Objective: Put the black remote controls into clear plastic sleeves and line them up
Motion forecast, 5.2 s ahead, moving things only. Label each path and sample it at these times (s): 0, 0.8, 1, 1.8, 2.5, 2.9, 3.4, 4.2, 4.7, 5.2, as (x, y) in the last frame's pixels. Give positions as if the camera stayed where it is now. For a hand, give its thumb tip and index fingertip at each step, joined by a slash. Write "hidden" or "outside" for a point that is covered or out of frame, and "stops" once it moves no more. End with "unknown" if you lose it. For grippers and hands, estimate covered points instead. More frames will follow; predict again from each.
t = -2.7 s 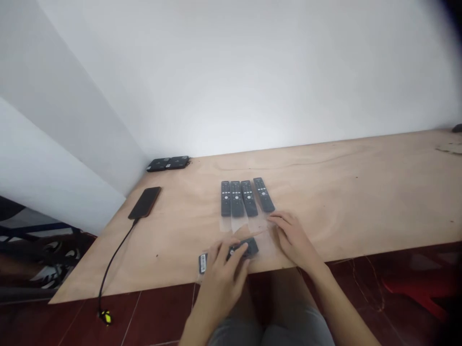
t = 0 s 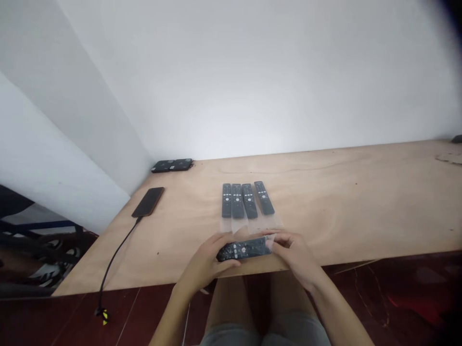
black remote control: (242, 250) (266, 246) (255, 249) (203, 248) (210, 208) (212, 205) stops
black remote control: (227, 200) (227, 200) (227, 200) (227, 200) (227, 200) (227, 200) (226, 199) (248, 253) (230, 250) (229, 251)
clear plastic sleeve: (240, 250) (202, 246) (194, 245) (185, 231) (193, 219) (196, 211) (193, 213) stops
clear plastic sleeve: (227, 208) (227, 208) (227, 208) (227, 208) (227, 208) (227, 208) (226, 205) (254, 253) (241, 247) (238, 249)
left hand: (238, 262)/(240, 242) (191, 241)/(190, 236) (199, 245)/(196, 245) (192, 247)/(195, 238) (187, 236)/(195, 229) (189, 227)/(196, 221) (192, 229)/(194, 217) (234, 263)/(235, 237) (223, 258)/(227, 239) (223, 258)/(226, 242)
right hand: (264, 240)/(262, 244) (288, 244)/(284, 239) (276, 253)/(271, 251) (217, 267)/(209, 267) (210, 230)/(207, 221) (209, 229)/(209, 215) (216, 225)/(217, 213) (270, 265)/(260, 252) (278, 246)/(273, 240) (265, 242)/(262, 251)

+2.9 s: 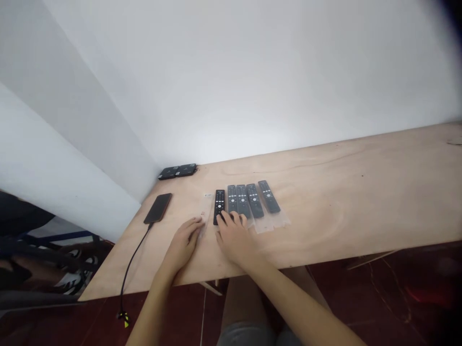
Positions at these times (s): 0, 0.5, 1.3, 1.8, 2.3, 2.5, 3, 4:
black remote control: (232, 201) (232, 201) (257, 252) (240, 249) (239, 250) (240, 252) stops
clear plastic sleeve: (232, 207) (233, 206) (264, 252) (250, 246) (248, 248) (247, 250) (246, 251) (243, 253)
left hand: (199, 229)/(205, 223) (202, 231)/(203, 220) (244, 262)/(243, 236) (234, 257)/(236, 239) (234, 257)/(235, 242) (235, 258)/(237, 243) (235, 259)/(237, 245) (236, 262)/(239, 245)
right hand: (218, 230)/(217, 217) (224, 226)/(225, 214) (280, 262)/(269, 250) (287, 243)/(282, 237) (274, 240)/(271, 249) (272, 245)/(269, 251) (272, 247)/(268, 253) (264, 243)/(258, 248)

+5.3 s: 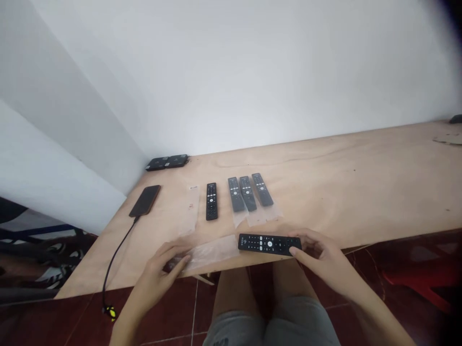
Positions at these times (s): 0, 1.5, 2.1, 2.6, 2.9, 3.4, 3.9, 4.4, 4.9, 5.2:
black remote control: (269, 244) (223, 200) stops
black remote control: (236, 194) (236, 194) (236, 194) (236, 194) (236, 194) (236, 194) (236, 194) (236, 194) (235, 193) (241, 205)
clear plastic sleeve: (206, 254) (196, 274) (221, 246) (231, 231) (231, 230) (186, 209) stops
clear plastic sleeve: (238, 202) (238, 202) (238, 202) (238, 202) (238, 202) (238, 202) (238, 202) (238, 202) (236, 199) (244, 212)
left hand: (188, 258)/(191, 250) (185, 269)/(172, 273) (172, 236)/(171, 227) (218, 233)/(211, 227) (225, 232)/(213, 226) (181, 206)/(177, 201) (191, 202)/(190, 194) (224, 219)/(221, 204) (222, 219)/(225, 214) (224, 221)/(227, 213)
right hand: (291, 246)/(288, 237) (212, 268)/(215, 267) (249, 249)/(251, 258) (245, 239)/(248, 250) (245, 243)/(250, 251) (253, 233)/(258, 246) (253, 232)/(253, 242) (253, 232)/(252, 242) (246, 219)/(235, 214) (259, 239)/(250, 240)

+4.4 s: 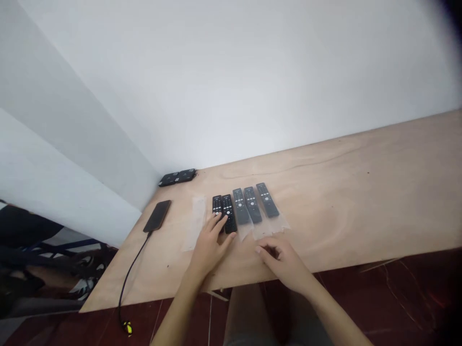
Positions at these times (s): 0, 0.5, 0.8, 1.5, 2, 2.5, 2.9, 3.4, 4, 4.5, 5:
black remote control: (241, 206) (240, 204) (247, 217) (264, 250) (243, 258) (241, 257) (241, 260) (273, 251) (271, 239) (245, 218) (242, 215)
clear plastic sleeve: (243, 213) (241, 211) (250, 224) (274, 251) (250, 254) (248, 254) (244, 259) (246, 259) (208, 266) (209, 270) (222, 273)
left hand: (230, 232)/(227, 216) (228, 232)/(231, 227) (230, 235)/(233, 225) (251, 256)/(261, 241) (232, 268)/(237, 245) (236, 267)/(237, 253) (235, 268)/(236, 253) (232, 269)/(232, 254) (189, 272)/(193, 264) (193, 275)/(195, 260) (206, 268)/(209, 257)
right hand: (258, 247)/(258, 256) (252, 231)/(241, 226) (267, 253)/(257, 254) (312, 256)/(304, 249) (276, 249)/(273, 250) (274, 239)/(273, 250) (261, 254)/(266, 264) (296, 240)/(296, 241) (286, 240)/(289, 241) (252, 225)/(252, 225) (249, 255)/(241, 241)

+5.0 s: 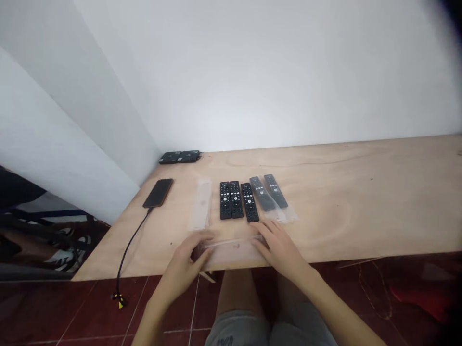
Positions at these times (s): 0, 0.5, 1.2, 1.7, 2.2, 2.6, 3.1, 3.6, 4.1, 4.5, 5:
black remote control: (262, 193) (262, 193) (262, 193) (262, 193) (262, 193) (262, 193) (262, 193) (265, 202) (268, 242) (249, 237) (247, 233)
clear plastic sleeve: (227, 254) (236, 250) (246, 244) (197, 203) stops
clear plastic sleeve: (266, 201) (266, 201) (266, 201) (266, 201) (266, 201) (266, 201) (266, 201) (269, 209) (276, 243) (259, 235) (257, 232)
left hand: (212, 248)/(215, 238) (206, 239)/(206, 238) (236, 236)/(230, 230) (197, 193)/(193, 190) (213, 191)/(207, 185) (228, 201)/(228, 190) (235, 215)/(239, 207) (239, 218)/(243, 206) (262, 250)/(265, 228) (243, 243)/(245, 225) (240, 240)/(243, 225)
right hand: (256, 240)/(249, 227) (271, 239)/(263, 228) (249, 235)/(249, 238) (254, 236)/(251, 243) (254, 238)/(252, 244) (255, 234)/(250, 238) (248, 231)/(242, 215) (268, 228)/(264, 218) (303, 256)/(290, 256) (294, 236)/(286, 222) (291, 230)/(289, 234)

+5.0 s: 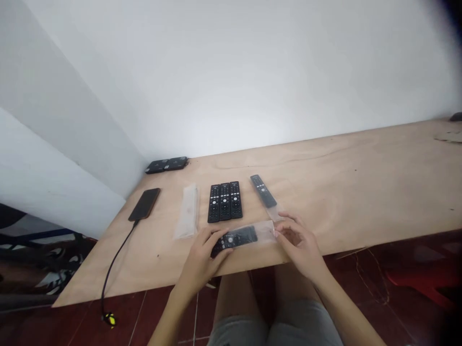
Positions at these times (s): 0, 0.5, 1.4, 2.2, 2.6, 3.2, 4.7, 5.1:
black remote control: (234, 238) (235, 239) (273, 231) (269, 222) (251, 204) stops
clear plastic sleeve: (244, 235) (244, 236) (245, 236) (222, 251) (224, 254) (228, 251) (213, 230) (183, 210)
left hand: (228, 246)/(229, 230) (227, 248)/(229, 232) (229, 248)/(231, 234) (200, 252)/(206, 244) (203, 254)/(210, 245) (199, 248)/(200, 242) (207, 223)/(199, 212) (177, 201)/(173, 197)
right hand: (276, 230)/(275, 235) (265, 224)/(263, 241) (297, 226)/(293, 226) (288, 230)/(289, 229) (262, 213)/(260, 214) (263, 246)/(258, 247) (247, 228)/(246, 237) (264, 221)/(262, 232)

